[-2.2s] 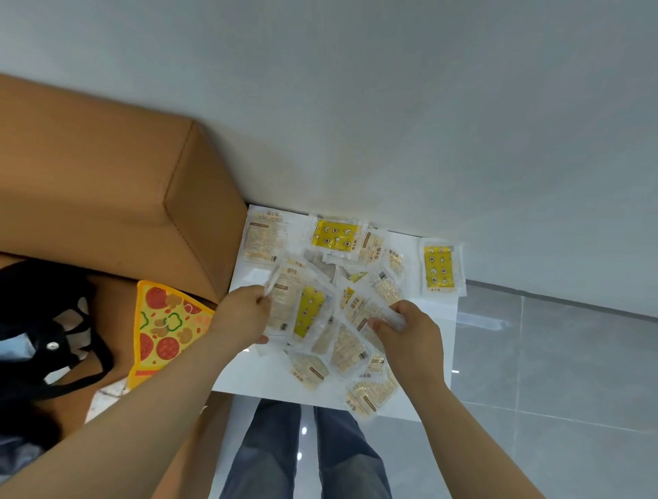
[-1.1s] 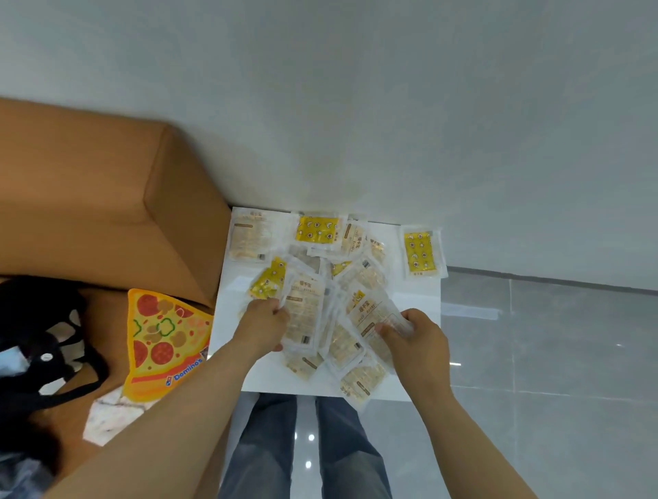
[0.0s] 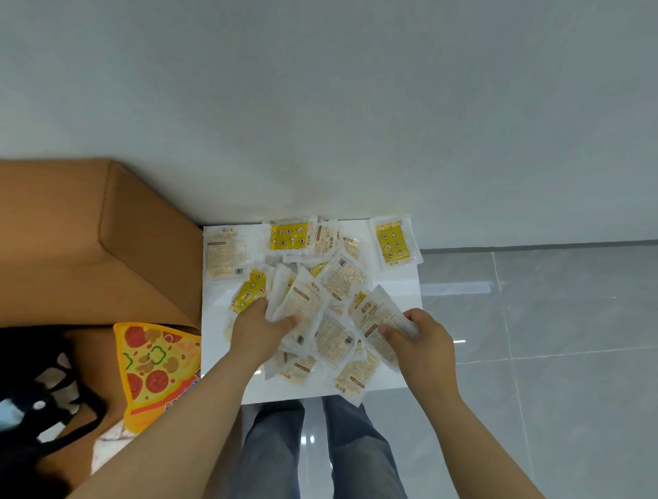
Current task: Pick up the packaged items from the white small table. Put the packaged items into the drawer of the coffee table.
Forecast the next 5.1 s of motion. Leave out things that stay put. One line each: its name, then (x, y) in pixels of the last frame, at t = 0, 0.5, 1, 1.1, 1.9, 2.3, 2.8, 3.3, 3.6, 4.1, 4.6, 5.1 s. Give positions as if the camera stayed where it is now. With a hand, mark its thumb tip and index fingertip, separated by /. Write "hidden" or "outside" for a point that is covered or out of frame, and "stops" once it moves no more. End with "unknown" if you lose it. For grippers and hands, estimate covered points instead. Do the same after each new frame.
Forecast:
bunch of white printed packets: (297, 307) (313, 338) hidden hidden hidden hidden hidden hidden hidden hidden hidden hidden
small bunch of white printed packets: (381, 322) (482, 411) hidden hidden hidden hidden hidden hidden hidden hidden hidden hidden
left hand: (298, 314)/(280, 314) (307, 355)/(295, 318) unknown
right hand: (386, 321)/(393, 325) (499, 425)/(511, 444) unknown

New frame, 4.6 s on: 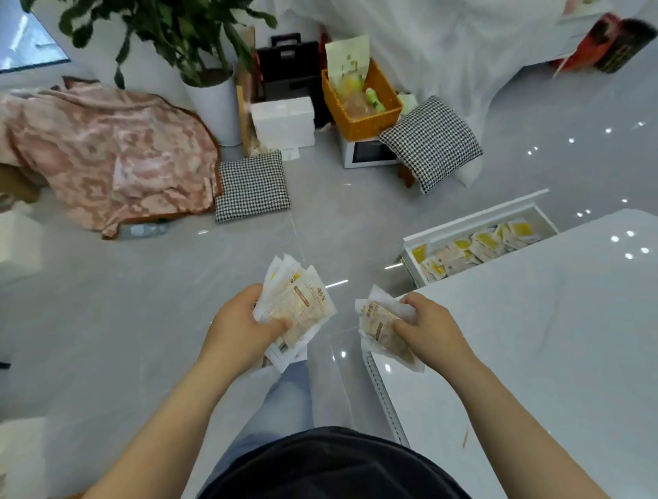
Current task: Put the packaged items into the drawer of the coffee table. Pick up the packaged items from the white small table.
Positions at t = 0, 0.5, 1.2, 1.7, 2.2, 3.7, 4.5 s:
bunch of white printed packets: (295, 309) (316, 185) (397, 98) (444, 69) (515, 99) (596, 168) hidden
small bunch of white printed packets: (388, 327) (388, 275) (429, 210) (439, 199) (461, 229) (496, 216) (496, 216)
left hand: (282, 321)/(279, 302) (304, 188)/(308, 174) (387, 100)/(396, 88) (437, 66)/(450, 63) (508, 92)/(523, 96) (589, 160)/(600, 175) (587, 140)/(592, 159)
right hand: (398, 318)/(399, 315) (395, 226)/(396, 228) (453, 148)/(450, 150) (468, 133)/(467, 137) (501, 171)/(503, 174) (545, 165)/(544, 181) (541, 144)/(539, 162)

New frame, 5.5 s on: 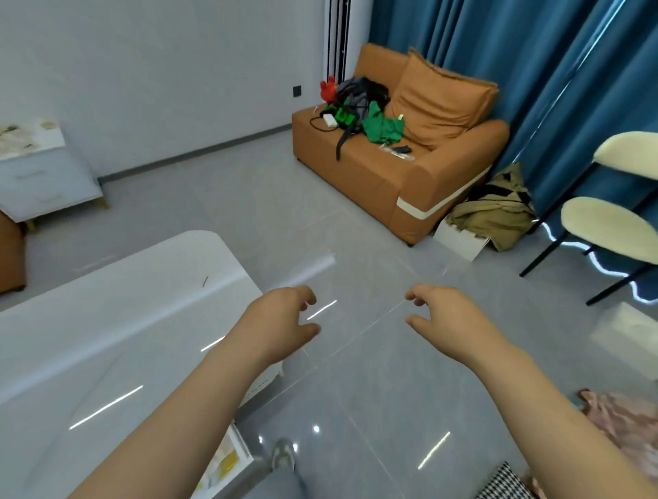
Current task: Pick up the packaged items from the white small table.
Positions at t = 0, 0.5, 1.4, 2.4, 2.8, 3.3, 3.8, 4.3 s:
left hand: (319, 320)/(317, 294) (330, 202)/(326, 190) (329, 114)/(321, 109) (228, 68)/(219, 65) (196, 48)/(186, 47) (128, 47)/(117, 47) (63, 46)/(53, 47) (11, 48)/(3, 49)
right hand: (407, 311)/(404, 290) (393, 200)/(392, 189) (362, 107)/(358, 103) (251, 59)/(245, 59) (214, 40)/(208, 39) (144, 36)/(138, 36) (85, 39)/(80, 39) (36, 39)/(32, 41)

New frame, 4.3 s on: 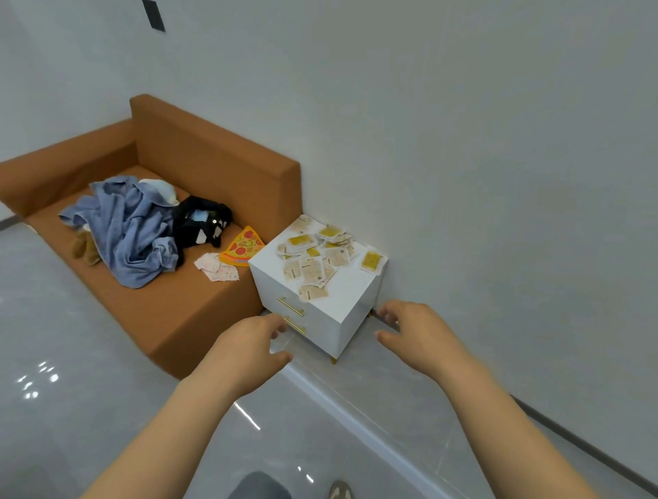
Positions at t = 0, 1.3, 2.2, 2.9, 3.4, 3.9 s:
small bunch of yellow patterned packets: (371, 261) (371, 261) (371, 259) (358, 263) (343, 261) (342, 258)
left hand: (292, 348)/(290, 323) (281, 202)/(282, 199) (299, 242)/(296, 236) (302, 250)/(298, 236) stops
right hand: (379, 330)/(377, 309) (340, 220)/(346, 219) (353, 258)/(368, 254) (338, 250)/(367, 260) (329, 249)/(348, 256) (330, 248)/(338, 257)

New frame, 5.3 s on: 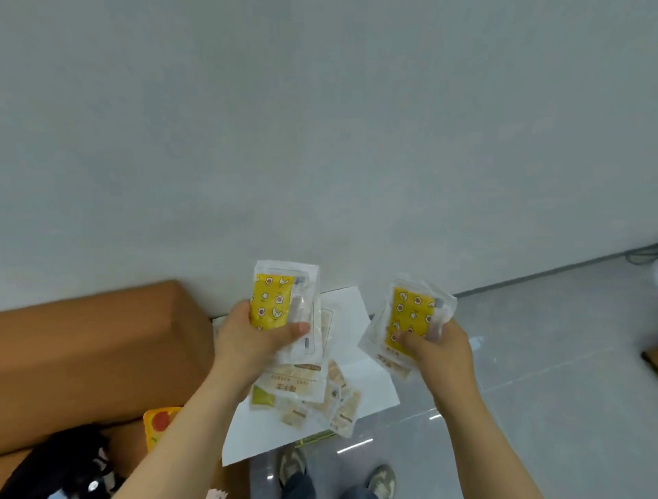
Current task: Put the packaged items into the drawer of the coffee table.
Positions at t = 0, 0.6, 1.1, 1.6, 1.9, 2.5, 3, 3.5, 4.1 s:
bunch of yellow and white packets: (288, 319) outside outside outside outside hidden hidden hidden hidden
small bunch of yellow patterned packets: (409, 322) outside outside outside outside hidden hidden hidden hidden
left hand: (311, 325)/(282, 310) outside outside outside outside unknown
right hand: (399, 335)/(401, 318) outside outside outside outside unknown

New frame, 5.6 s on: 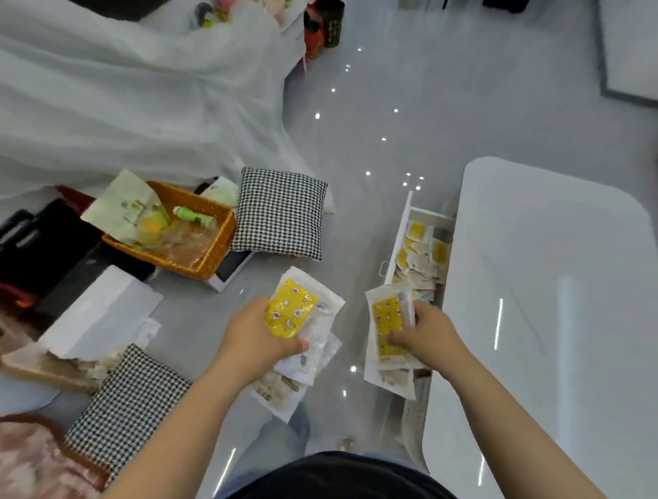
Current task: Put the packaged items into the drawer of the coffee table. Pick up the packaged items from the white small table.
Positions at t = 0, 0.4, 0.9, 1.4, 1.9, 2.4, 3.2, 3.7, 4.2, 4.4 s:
bunch of yellow and white packets: (299, 329) (313, 284) (361, 233) (402, 228) (408, 235) (419, 233) (424, 242) (424, 242) hidden hidden
small bunch of yellow patterned packets: (391, 330) (404, 307) (446, 299) (452, 292) (437, 268) (437, 268) (437, 268) hidden hidden hidden
left hand: (312, 342)/(289, 317) (317, 261)/(305, 238) (383, 194)/(384, 175) (430, 180)/(437, 166) (431, 187)/(445, 179) (447, 196)/(452, 187) (444, 204)/(454, 211) (435, 284)/(452, 298) outside outside
right hand: (387, 334)/(392, 314) (396, 284)/(405, 273) (452, 258)/(464, 256) (465, 248)/(493, 257) (446, 244)/(458, 251) (445, 236)/(454, 243) (445, 240)/(456, 249) (418, 346)/(443, 365) outside outside

